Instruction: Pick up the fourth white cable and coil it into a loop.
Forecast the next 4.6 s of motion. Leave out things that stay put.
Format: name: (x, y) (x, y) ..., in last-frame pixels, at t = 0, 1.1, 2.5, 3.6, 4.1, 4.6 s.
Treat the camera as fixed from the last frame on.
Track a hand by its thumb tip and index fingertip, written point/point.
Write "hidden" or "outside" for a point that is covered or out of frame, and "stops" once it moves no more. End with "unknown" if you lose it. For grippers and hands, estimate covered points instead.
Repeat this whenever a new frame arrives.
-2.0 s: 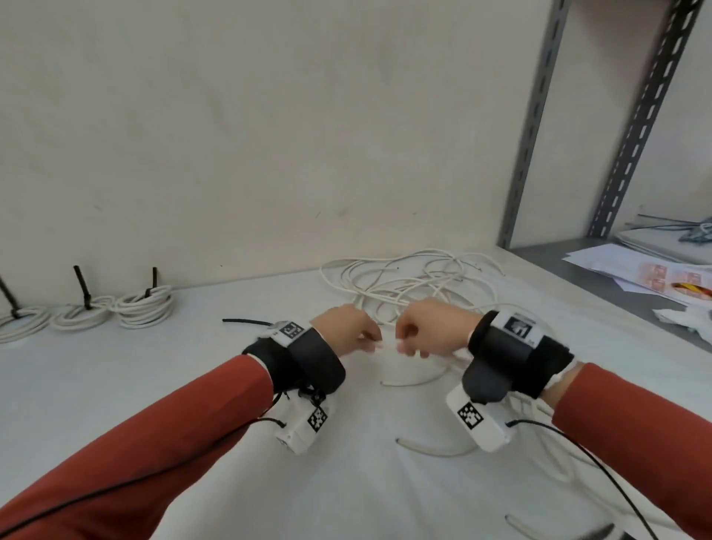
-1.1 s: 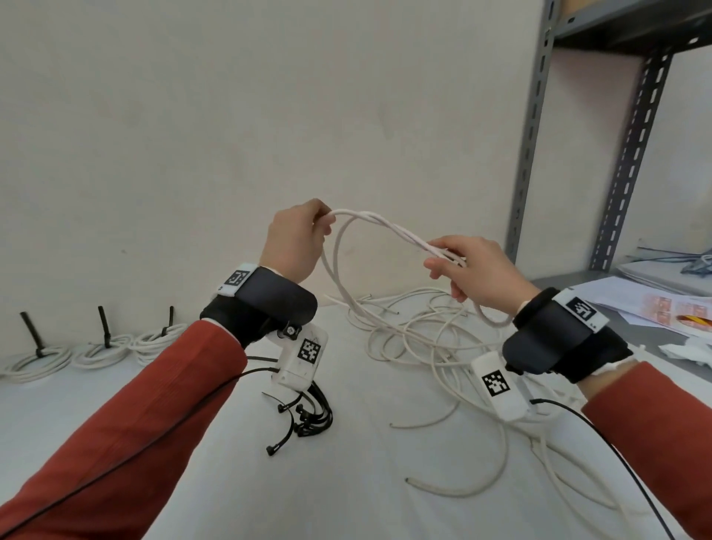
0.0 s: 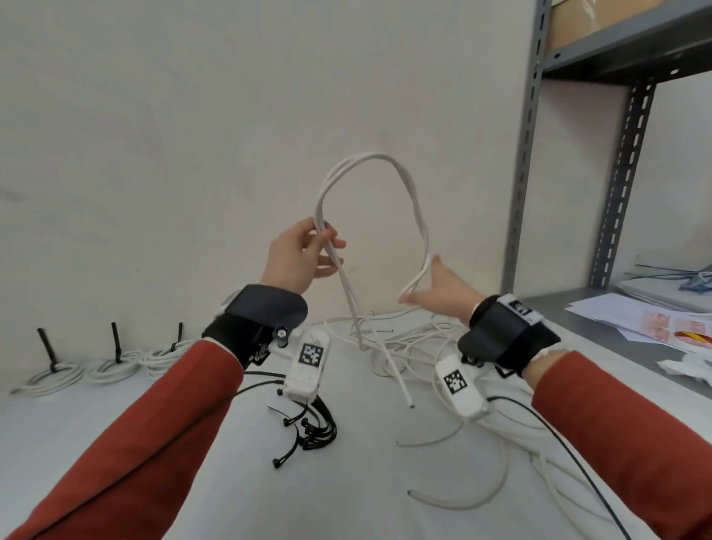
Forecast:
white cable: (367, 157) (116, 219) (37, 259) (127, 197) (172, 197) (193, 280)
left hand: (326, 232)/(333, 235) (57, 174)/(76, 189) outside (55, 205)/(84, 221) (97, 229)/(107, 237) (160, 333)/(162, 331)
right hand: (402, 295)/(422, 263) (328, 231)/(326, 251) (217, 173)/(197, 186) (235, 238)/(230, 269) (278, 226)/(251, 230) (229, 173)/(208, 168)

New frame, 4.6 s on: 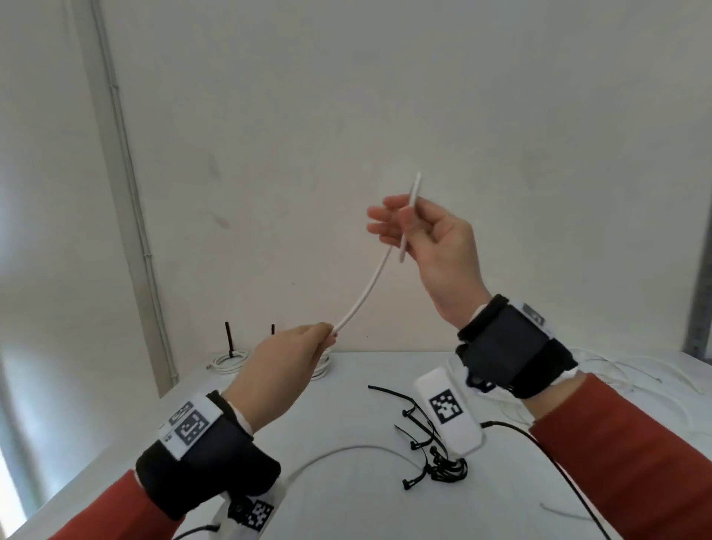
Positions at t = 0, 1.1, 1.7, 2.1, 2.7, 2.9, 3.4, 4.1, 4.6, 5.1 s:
white cable: (362, 301) (288, 290) (324, 227) (348, 286) (296, 294) (293, 307) (300, 297) (340, 257) (404, 260) (468, 254)
left hand: (334, 342)/(327, 340) (267, 289)/(266, 286) (249, 303)/(258, 287) (272, 357)/(295, 327) (269, 329)/(254, 333) (267, 331)/(243, 332) (257, 310)/(247, 317) (239, 294)/(242, 313) (223, 327)/(226, 348) (205, 357)/(209, 376)
right hand: (400, 211)/(385, 207) (307, 293)/(342, 317) (419, 200)/(425, 224) (394, 202)/(385, 204) (287, 326)/(325, 337) (286, 329)/(337, 329) (320, 282)/(356, 312) (395, 245)/(409, 285) (462, 246)/(473, 280) (541, 238)/(550, 266)

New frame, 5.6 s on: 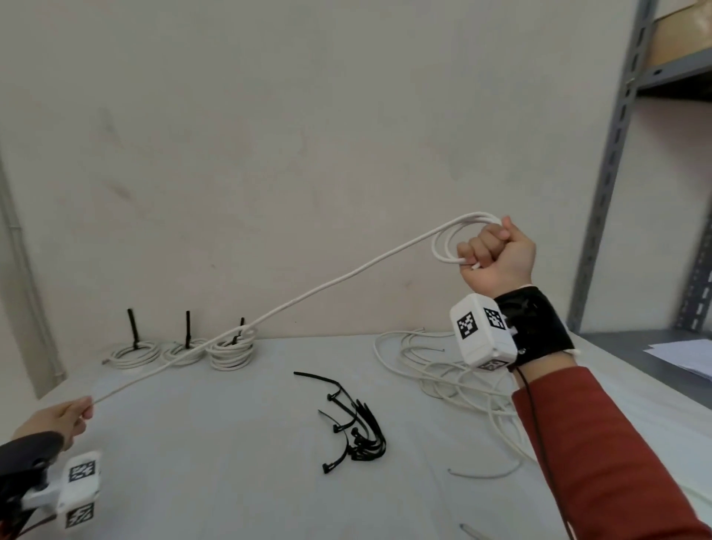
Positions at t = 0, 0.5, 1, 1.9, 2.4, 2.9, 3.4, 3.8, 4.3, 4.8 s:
white cable: (434, 233) (364, 205) (261, 215) (181, 252) (201, 260) (217, 258) (231, 264) (259, 226) (288, 226) (316, 265)
left hand: (85, 396)/(85, 420) (116, 412)/(112, 425) (210, 265)/(256, 278) (151, 240)/(158, 286) (190, 238)/(182, 279) (190, 235)/(184, 276) (218, 246)/(207, 287) (188, 297)/(185, 330) (182, 319)/(190, 325) (46, 292)/(63, 302)
right hand: (501, 221)/(505, 239) (420, 184)/(431, 213) (299, 177)/(302, 213) (205, 235)/(200, 271) (213, 249)/(220, 276) (255, 253)/(246, 281) (253, 257)/(246, 287) (308, 218)/(304, 230) (345, 211)/(341, 208) (369, 255)/(368, 250)

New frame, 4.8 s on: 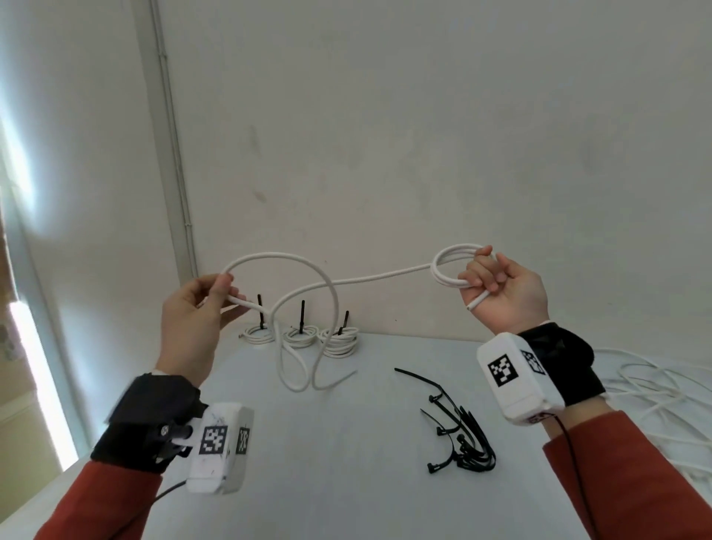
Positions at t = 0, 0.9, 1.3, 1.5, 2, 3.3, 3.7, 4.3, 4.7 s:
white cable: (436, 265) (451, 269) (425, 276) (385, 277) (343, 258) (325, 319) (336, 325) (359, 312) (400, 301)
left hand: (224, 276)/(234, 284) (138, 335)/(140, 340) (170, 390)/(175, 389) (174, 416)/(176, 420) (307, 314)/(318, 324) (316, 313)/(303, 322) (313, 355)/(306, 344) (272, 319)/(261, 325) (176, 341)/(185, 361)
right hand: (490, 257)/(489, 252) (505, 260)/(503, 259) (476, 263)/(471, 264) (434, 259)/(428, 263) (394, 229)/(382, 234) (319, 303)/(335, 338) (343, 300)/(372, 325) (368, 283)/(390, 309) (414, 267)/(434, 293)

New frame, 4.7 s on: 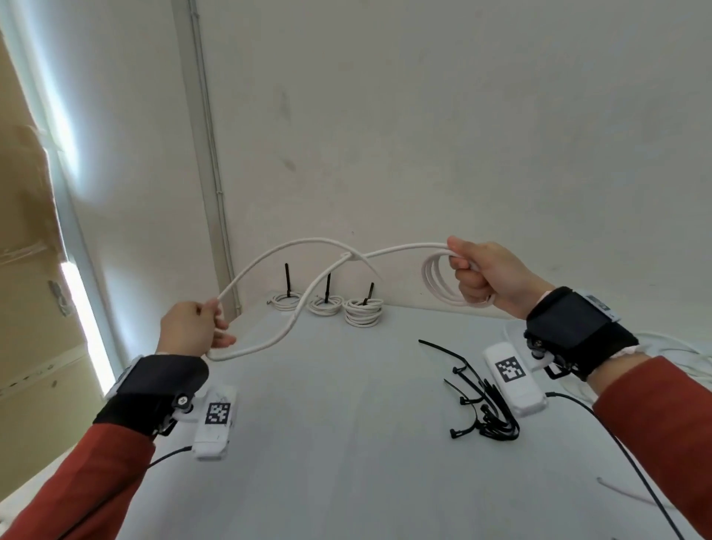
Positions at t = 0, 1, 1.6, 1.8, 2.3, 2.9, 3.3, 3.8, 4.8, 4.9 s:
white cable: (432, 269) (390, 266) (403, 290) (407, 299) (429, 328) (418, 241) (487, 197) (451, 198) (535, 202) (541, 205)
left hand: (213, 300)/(221, 320) (306, 253)/(314, 279) (330, 276)/(323, 303) (321, 254)/(319, 282) (276, 285)/(265, 308) (303, 313)/(291, 335) (317, 292)/(305, 301) (342, 267)/(331, 267) (354, 277)/(337, 282) (356, 292)/(344, 293)
right hand: (449, 235)/(468, 262) (390, 266)/(412, 291) (411, 356)/(414, 343) (401, 330)/(408, 334) (425, 311)/(454, 341) (469, 208)/(468, 226) (539, 160)/(534, 170) (414, 238)/(424, 237) (606, 175)/(592, 181) (610, 176)/(598, 186)

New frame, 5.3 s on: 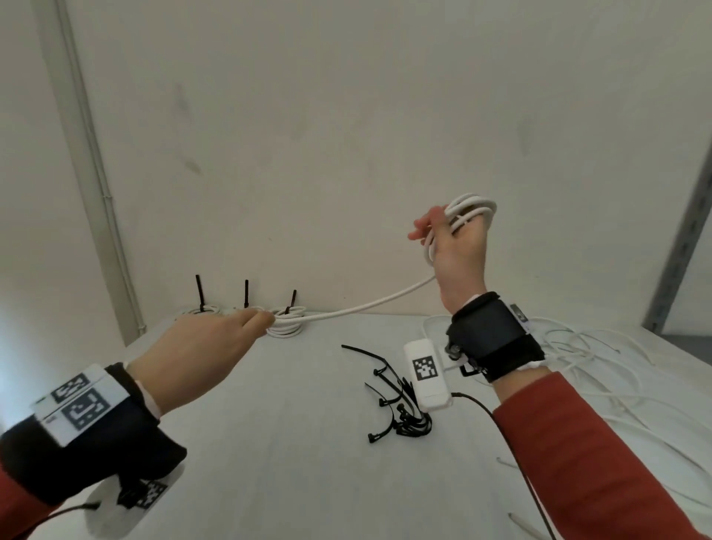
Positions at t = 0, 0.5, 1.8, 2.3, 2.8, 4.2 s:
white cable: (462, 215) (341, 317) (340, 261) (288, 342) (328, 385) (354, 347)
left hand: (227, 350)/(250, 332) (224, 266)/(235, 256) (273, 309)/(283, 326) (290, 304)/(284, 308) (341, 326)/(318, 337) (330, 314)/(342, 337)
right hand: (434, 210)/(438, 217) (339, 316)/(337, 353) (328, 263)/(327, 268) (313, 277)/(288, 359) (350, 290)/(345, 315) (376, 298)/(363, 330)

